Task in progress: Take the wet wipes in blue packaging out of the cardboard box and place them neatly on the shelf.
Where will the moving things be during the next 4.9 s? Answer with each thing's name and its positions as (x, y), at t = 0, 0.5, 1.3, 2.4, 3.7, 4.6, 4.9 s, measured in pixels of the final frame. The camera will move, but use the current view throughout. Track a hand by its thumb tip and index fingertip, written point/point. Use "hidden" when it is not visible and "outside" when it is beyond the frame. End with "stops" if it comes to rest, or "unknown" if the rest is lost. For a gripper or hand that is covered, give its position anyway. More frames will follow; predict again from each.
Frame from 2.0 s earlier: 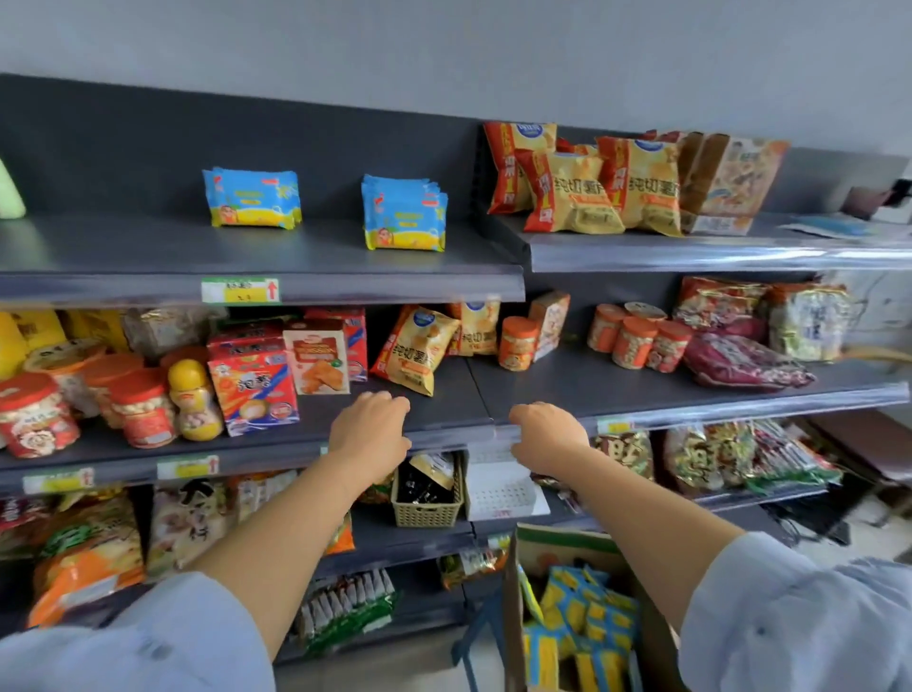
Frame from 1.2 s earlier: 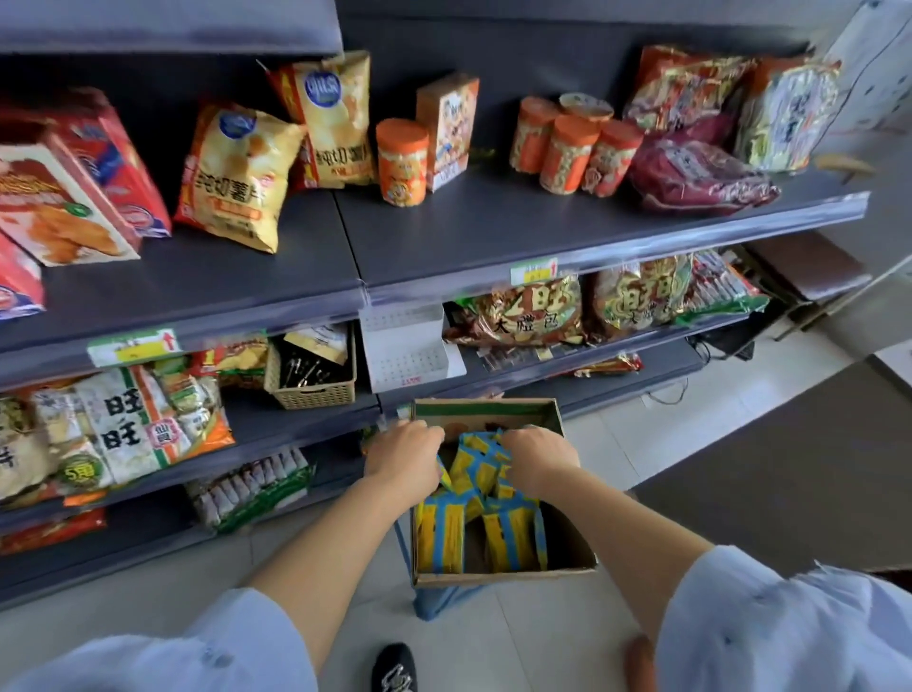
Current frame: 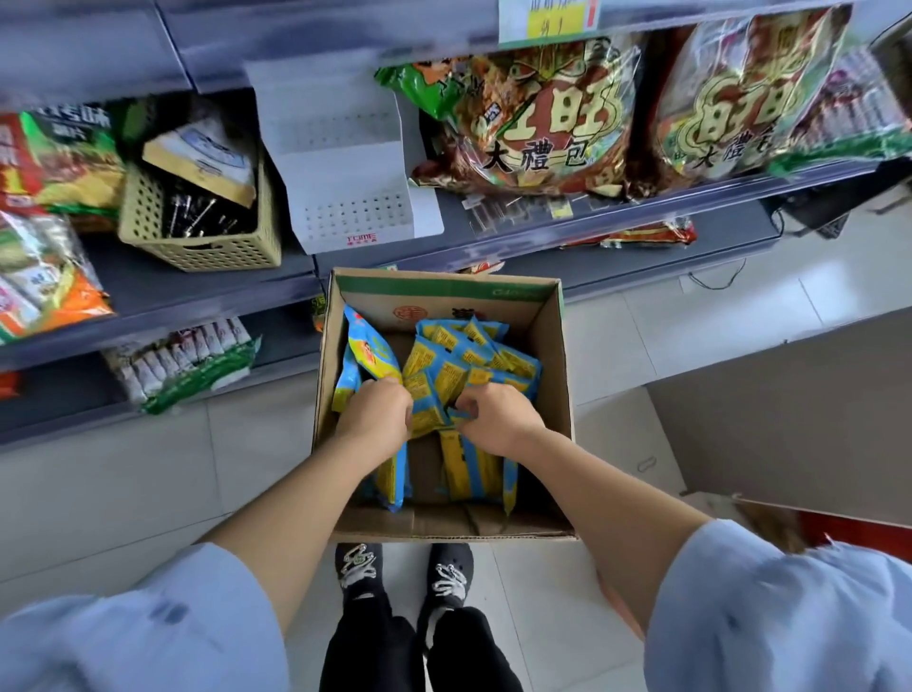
blue and yellow wet wipes pack: (430, 404) (459, 400) (429, 403) (469, 420) hidden hidden hidden
blue and yellow wet wipes pack: (388, 477) (388, 477) (383, 476) (392, 390) hidden hidden hidden
left hand: (401, 421)/(402, 421) (420, 387)/(417, 382) (420, 453)/(407, 415) (391, 376)/(408, 355) unknown
right hand: (461, 421)/(458, 405) (478, 403)/(474, 385) (455, 410)/(426, 370) (452, 382)/(446, 328) unknown

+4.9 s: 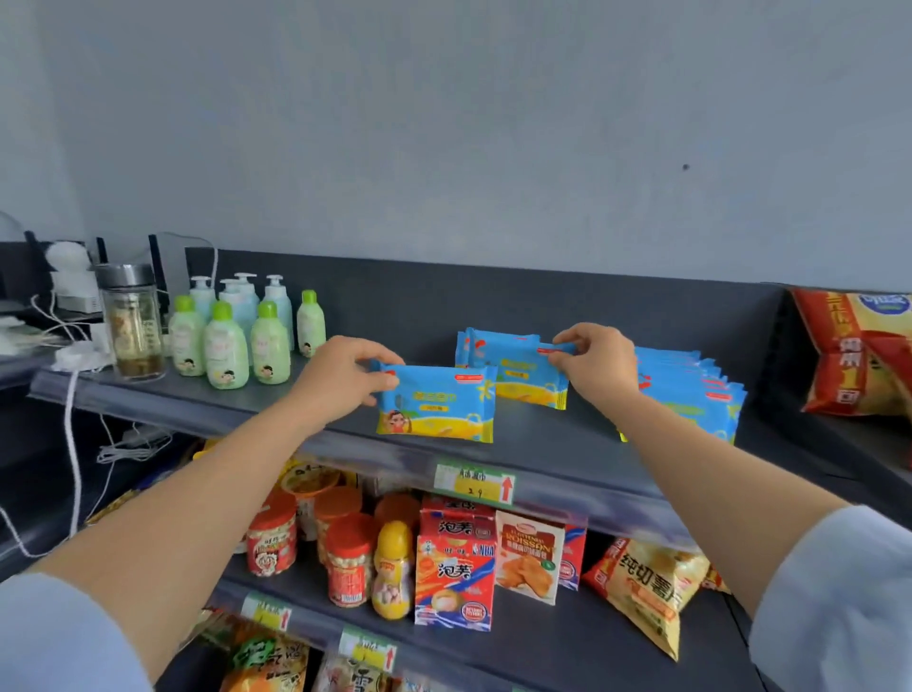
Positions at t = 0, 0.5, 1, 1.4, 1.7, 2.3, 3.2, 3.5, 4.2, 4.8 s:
blue and yellow wet wipes pack: (520, 372) (505, 371) (498, 355) (493, 344) (496, 344) (494, 345) (494, 345) hidden hidden hidden
blue and yellow wet wipes pack: (436, 402) (452, 383) (470, 376) (486, 370) stops
left hand: (393, 379)/(403, 367) (418, 362)/(427, 355) (443, 356)/(448, 342) (466, 360)/(460, 342) (470, 359)/(466, 338) (472, 361)/(465, 333) (452, 413)/(445, 375) (441, 471)/(443, 423) outside/(607, 672) outside
right hand: (551, 347)/(557, 338) (522, 355)/(528, 345) (524, 355)/(532, 343) (532, 356)/(535, 347) (537, 357)/(536, 344) (527, 367)/(535, 343) (556, 419)/(555, 381) (600, 488)/(600, 443) outside outside

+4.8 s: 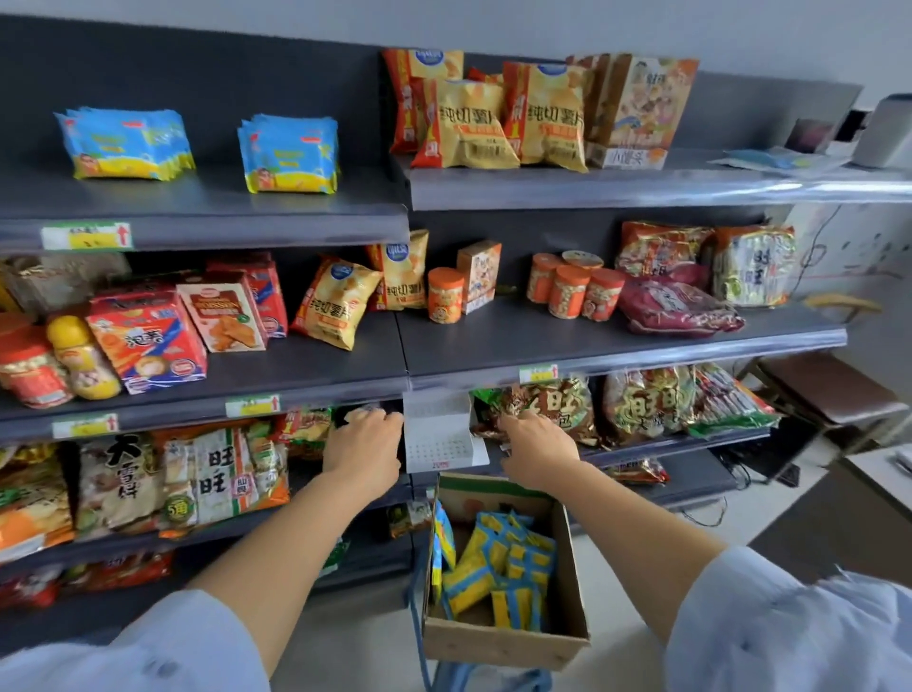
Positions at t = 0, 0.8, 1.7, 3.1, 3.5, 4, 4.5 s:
blue and yellow wet wipes pack: hidden (482, 556) (506, 557) (511, 527) (491, 492) (376, 435) (174, 345)
blue and yellow wet wipes pack: hidden hidden (471, 555) (464, 545) (434, 505) (300, 455) (29, 398)
left hand: (394, 456)/(396, 423) (466, 542)/(473, 532) (488, 555)/(477, 541) (460, 532)/(469, 513) (421, 493)/(440, 485) (277, 444)/(300, 427) outside/(0, 371)
right hand: (508, 456)/(504, 423) (532, 554)/(523, 531) (516, 558)/(522, 548) (520, 525)/(521, 511) (509, 479)/(496, 471) (404, 414)/(390, 411) (223, 320)/(204, 315)

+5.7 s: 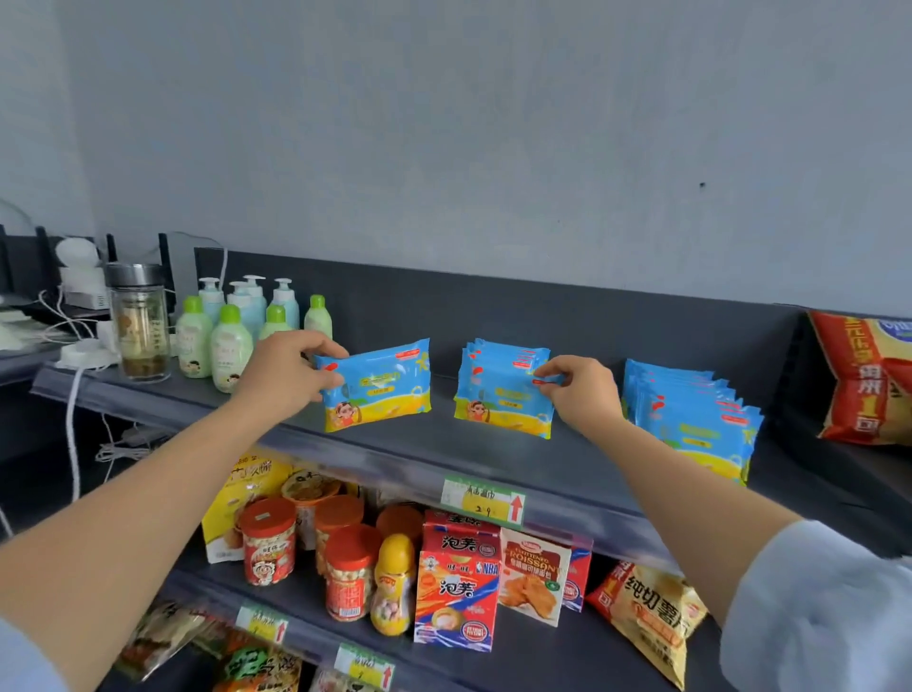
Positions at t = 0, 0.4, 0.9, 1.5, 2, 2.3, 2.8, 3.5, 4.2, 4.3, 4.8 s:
blue and yellow wet wipes pack: (504, 401) (493, 389) (506, 388) (501, 367) (505, 362) (502, 363) hidden hidden hidden hidden hidden
blue and yellow wet wipes pack: (375, 385) (396, 376) (446, 393) (487, 395) (497, 391) stops
left hand: (339, 379)/(345, 360) (360, 367)/(368, 352) (417, 376)/(426, 365) (467, 383)/(473, 358) (467, 380)/(478, 351) (470, 391)/(475, 342) (476, 403)/(480, 358) (555, 554)/(565, 477) outside outside outside
right hand: (541, 381)/(536, 375) (525, 374)/(520, 367) (527, 378)/(530, 359) (540, 382)/(532, 363) (541, 386)/(537, 354) (535, 396)/(542, 363) (550, 426)/(563, 389) (726, 618)/(713, 549) outside outside outside

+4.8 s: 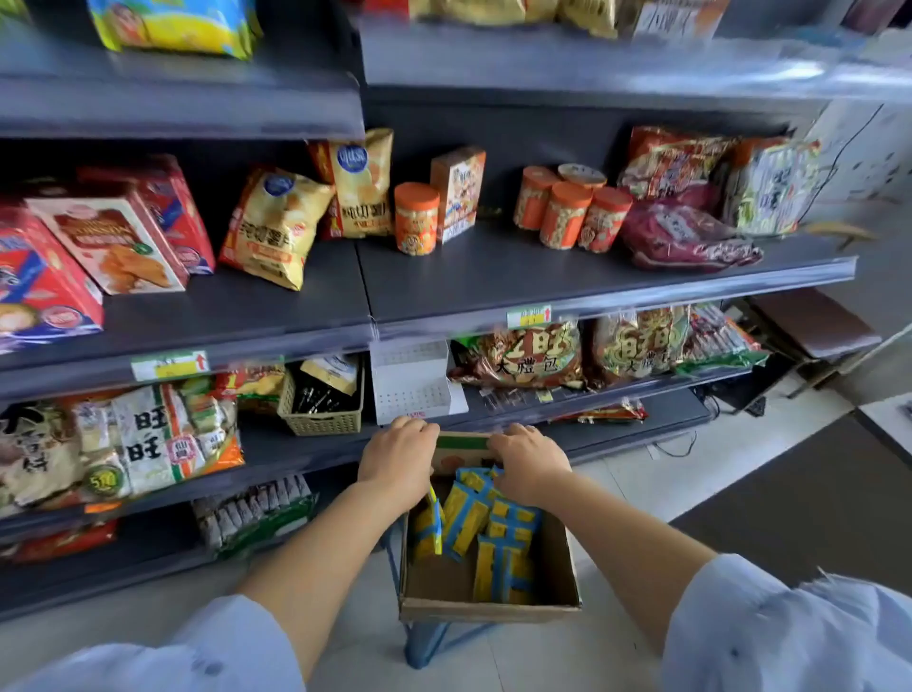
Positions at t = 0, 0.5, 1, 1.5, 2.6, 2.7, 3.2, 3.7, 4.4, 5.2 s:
blue and yellow wet wipes pack: (500, 572) (500, 572) (507, 577) (511, 518) (353, 400) (303, 391) outside outside outside outside
blue and yellow wet wipes pack: hidden hidden (490, 578) (485, 491) (265, 435) (192, 432) outside outside outside outside
left hand: (425, 456)/(434, 428) (465, 525)/(475, 514) (489, 555)/(489, 545) (508, 501)/(495, 490) (239, 424)/(238, 410) (168, 422)/(167, 403) outside outside outside outside
right hand: (496, 473)/(490, 441) (507, 541)/(507, 530) (520, 560)/(520, 558) (522, 504)/(516, 495) (361, 382)/(356, 371) (308, 366)/(309, 357) outside outside outside outside

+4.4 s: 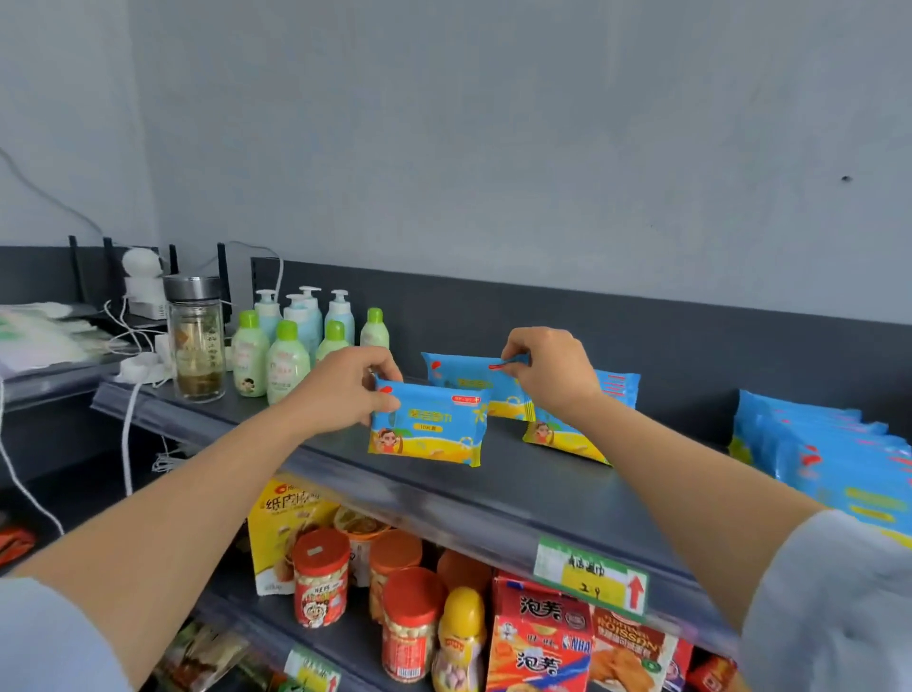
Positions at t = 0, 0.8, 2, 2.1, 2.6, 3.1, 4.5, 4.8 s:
blue and yellow wet wipes pack: (480, 384) (455, 360) (474, 352) (475, 352) (480, 349) (478, 346) hidden hidden
blue and yellow wet wipes pack: (428, 422) (433, 392) (467, 385) (468, 382) (476, 376) (474, 373) (463, 392) (463, 392)
left hand: (392, 398)/(392, 390) (411, 374)/(413, 366) (453, 377)/(457, 349) (455, 373)/(459, 347) (456, 368)/(460, 341) (452, 376)/(455, 332) (435, 508)/(440, 441) (513, 650)/(527, 547)
right hand: (510, 362)/(508, 361) (485, 352)/(481, 352) (507, 353)/(501, 355) (506, 353)/(501, 354) (505, 358)/(499, 351) (504, 358)/(505, 349) (575, 510)/(577, 472) outside/(719, 623)

